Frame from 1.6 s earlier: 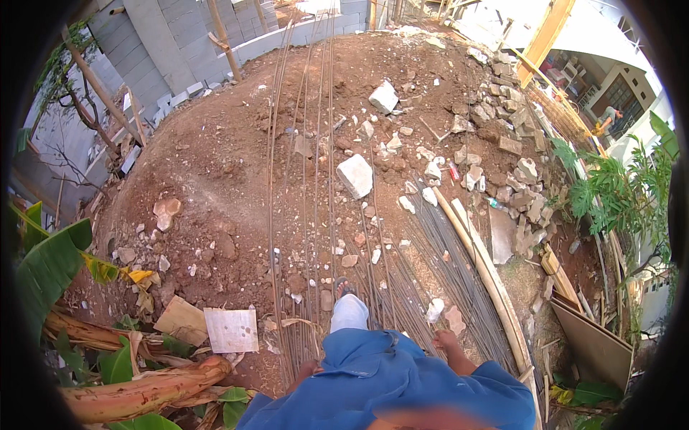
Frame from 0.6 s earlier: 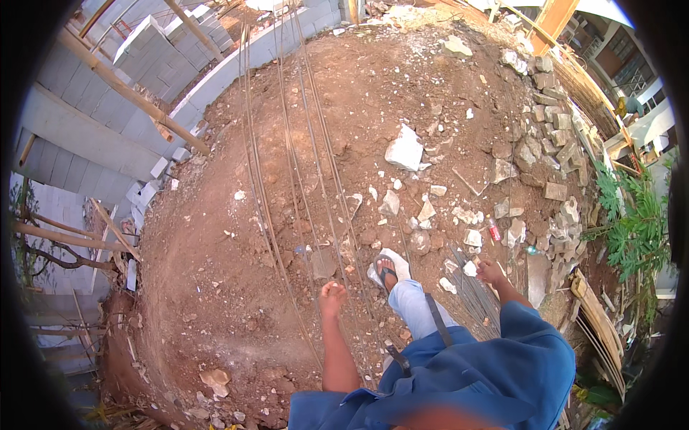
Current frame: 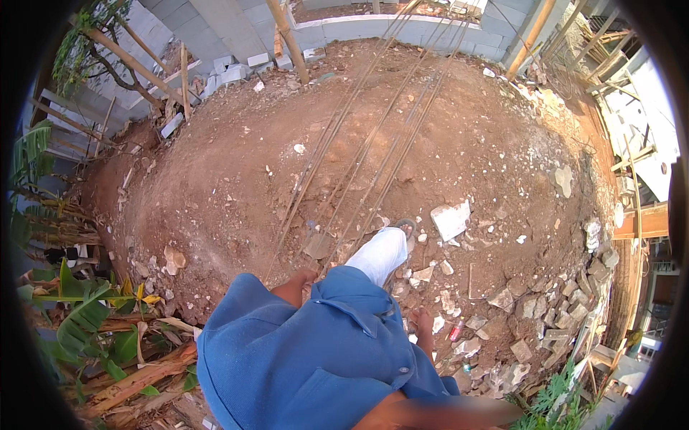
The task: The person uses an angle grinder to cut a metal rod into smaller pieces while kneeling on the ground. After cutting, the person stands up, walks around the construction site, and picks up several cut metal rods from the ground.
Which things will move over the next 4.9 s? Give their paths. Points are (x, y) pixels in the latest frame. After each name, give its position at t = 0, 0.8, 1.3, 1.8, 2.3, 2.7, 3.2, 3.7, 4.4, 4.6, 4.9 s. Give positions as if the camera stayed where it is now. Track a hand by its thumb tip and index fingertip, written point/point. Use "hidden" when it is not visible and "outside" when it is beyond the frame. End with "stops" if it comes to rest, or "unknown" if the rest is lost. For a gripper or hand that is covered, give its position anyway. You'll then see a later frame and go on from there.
left hand: (314, 276)/(314, 282) (449, 150)/(445, 153) (396, 120)/(392, 131) (342, 120)/(348, 129) (243, 105)/(249, 110) (272, 129)/(280, 132) (213, 97)/(219, 103) (196, 71)/(198, 75) (258, 83)/(262, 90) (258, 89)/(264, 88) (263, 89)/(266, 88)
right hand: (421, 308)/(418, 308) (510, 215)/(505, 223) (511, 90)/(509, 96) (450, 65)/(452, 72) (360, 21)/(365, 26) (308, 33)/(312, 34) (258, 41)/(261, 44) (262, 61)/(264, 66) (268, 95)/(265, 96) stops

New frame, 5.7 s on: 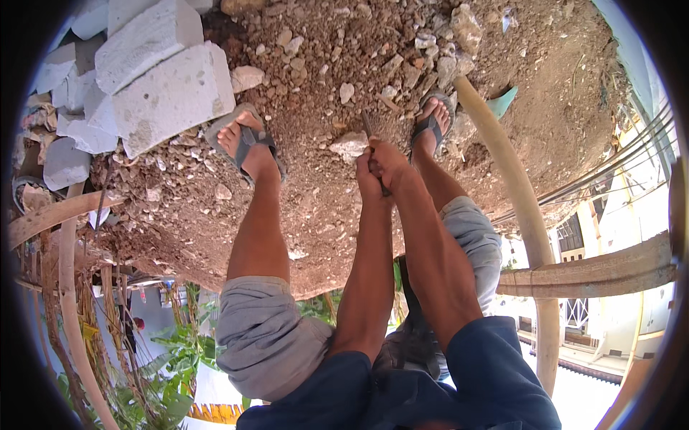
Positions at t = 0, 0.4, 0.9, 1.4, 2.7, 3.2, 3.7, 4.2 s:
short steel rebar rod: (371, 145) (371, 144) (372, 144) (372, 142) (368, 142) (360, 148) (368, 140) (371, 166)
left hand: (367, 148)/(379, 145) (357, 148)/(369, 151) (345, 133)/(356, 147) (353, 134)/(368, 148) (362, 120)/(375, 134) (357, 121)/(363, 135) (366, 119)/(374, 134) (373, 145)/(380, 169)
right hand: (369, 139)/(369, 149) (367, 139)/(369, 152) (363, 146)/(364, 153) (371, 141)/(372, 151) (374, 150)/(376, 166) (368, 154)/(363, 167) (375, 149)/(377, 164) (380, 207)/(381, 229)

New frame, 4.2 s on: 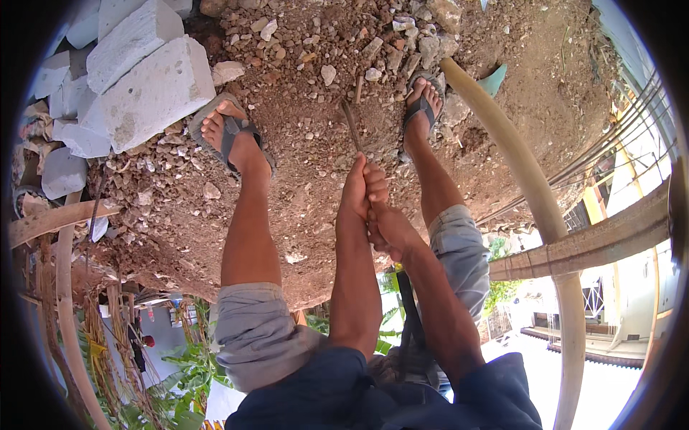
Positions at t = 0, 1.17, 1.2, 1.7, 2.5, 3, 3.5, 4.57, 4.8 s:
short steel rebar rod: (358, 148) (219, 332) (206, 345) (222, 326) (229, 329) (205, 325) (225, 338) (202, 364) (203, 351)
left hand: (360, 128)/(369, 151) (193, 395)/(208, 391) (194, 400)/(210, 398) (232, 369)/(234, 363) (257, 335)/(267, 342) (245, 335)/(261, 347) (268, 348)/(282, 352) (230, 362)/(231, 377) (227, 352)/(232, 369)
right hand: (372, 192)/(375, 215) (563, 288)/(567, 257) (566, 289)/(568, 259) (543, 256)/(534, 241) unknown

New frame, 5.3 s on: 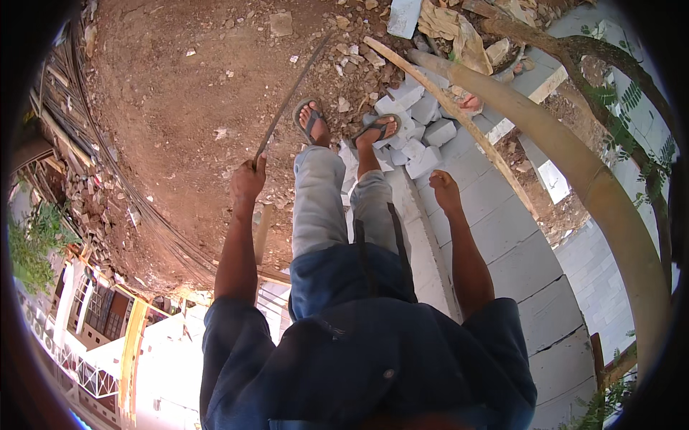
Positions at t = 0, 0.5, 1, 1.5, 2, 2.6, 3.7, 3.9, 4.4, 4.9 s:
short steel rebar rod: (286, 100) (302, 56) (309, 48) (309, 48) (309, 48) (309, 48) (309, 48) (309, 48) (320, 71) (381, 62)
short steel rebar rod: hidden (388, 95) (387, 98) (385, 97) (384, 102) (384, 106) (395, 114) (350, 73) (322, 72) (384, 60)
left hand: (264, 156)/(255, 169) (273, 82)/(259, 79) (387, 97)/(396, 104) (388, 96)/(389, 99) (387, 101)/(388, 105) (385, 102)/(387, 105) (304, 113)/(309, 119) (272, 94)/(263, 90) (280, 87)/(294, 115) (320, 118)/(334, 124)
right hand: (432, 174)/(432, 173) (393, 95)/(394, 101) (383, 90)/(378, 94) (377, 92)/(375, 93) (377, 95)/(377, 99) (376, 103)/(378, 107) (400, 140)/(396, 151) (340, 93)/(335, 101) (306, 93)/(306, 97) (381, 86)/(378, 92)

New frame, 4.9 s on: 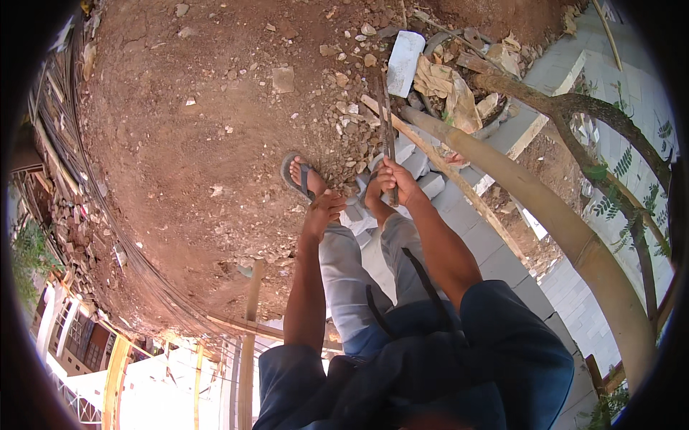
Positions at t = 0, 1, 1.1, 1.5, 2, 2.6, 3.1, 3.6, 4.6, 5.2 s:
short steel rebar rod: (383, 129) (381, 143) (380, 146) (384, 124) outside hidden hidden hidden hidden hidden
short steel rebar rod: (390, 131) (374, 143) (371, 146) (378, 115) outside hidden hidden hidden hidden hidden
left hand: (326, 189)/(338, 194) (271, 275)/(281, 271) (254, 278)/(263, 274) (189, 250)/(202, 247) (93, 100)/(109, 104) unknown
right hand: (385, 156)/(382, 163) (396, 176)/(395, 182) (399, 178)/(396, 185) (407, 155)/(412, 161) outside unknown

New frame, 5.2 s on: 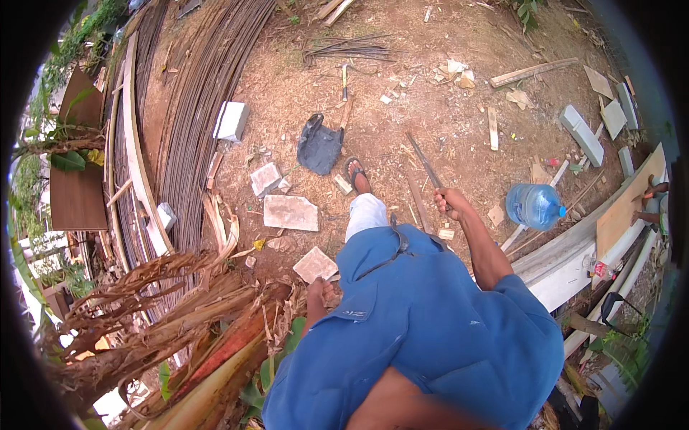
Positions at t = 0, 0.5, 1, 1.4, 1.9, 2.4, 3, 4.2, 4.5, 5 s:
short steel rebar rod: (426, 167) (376, 43) (338, 34) (339, 50) (343, 47) (344, 49) (338, 47) (347, 45) stops
short steel rebar rod: (430, 166) (378, 42) (339, 33) (339, 50) (343, 47) (344, 49) (338, 46) (347, 45) stops
left hand: (320, 278)/(324, 281) (228, 105)/(233, 111) (235, 77)/(236, 85) (280, 64)/(283, 69) (281, 69)/(284, 74) (283, 64)/(287, 69) (284, 61)/(288, 66) (277, 79)/(278, 83) (241, 75)/(242, 79) (273, 66)/(267, 72)
right hand: (437, 192)/(436, 193) (366, 60)/(366, 62) (328, 46)/(326, 48) (321, 62)/(324, 66) (321, 64)/(322, 66) (320, 66)/(322, 70) (317, 60)/(320, 64) (326, 80)/(331, 85) (332, 92)/(334, 99) (303, 35)/(315, 54)

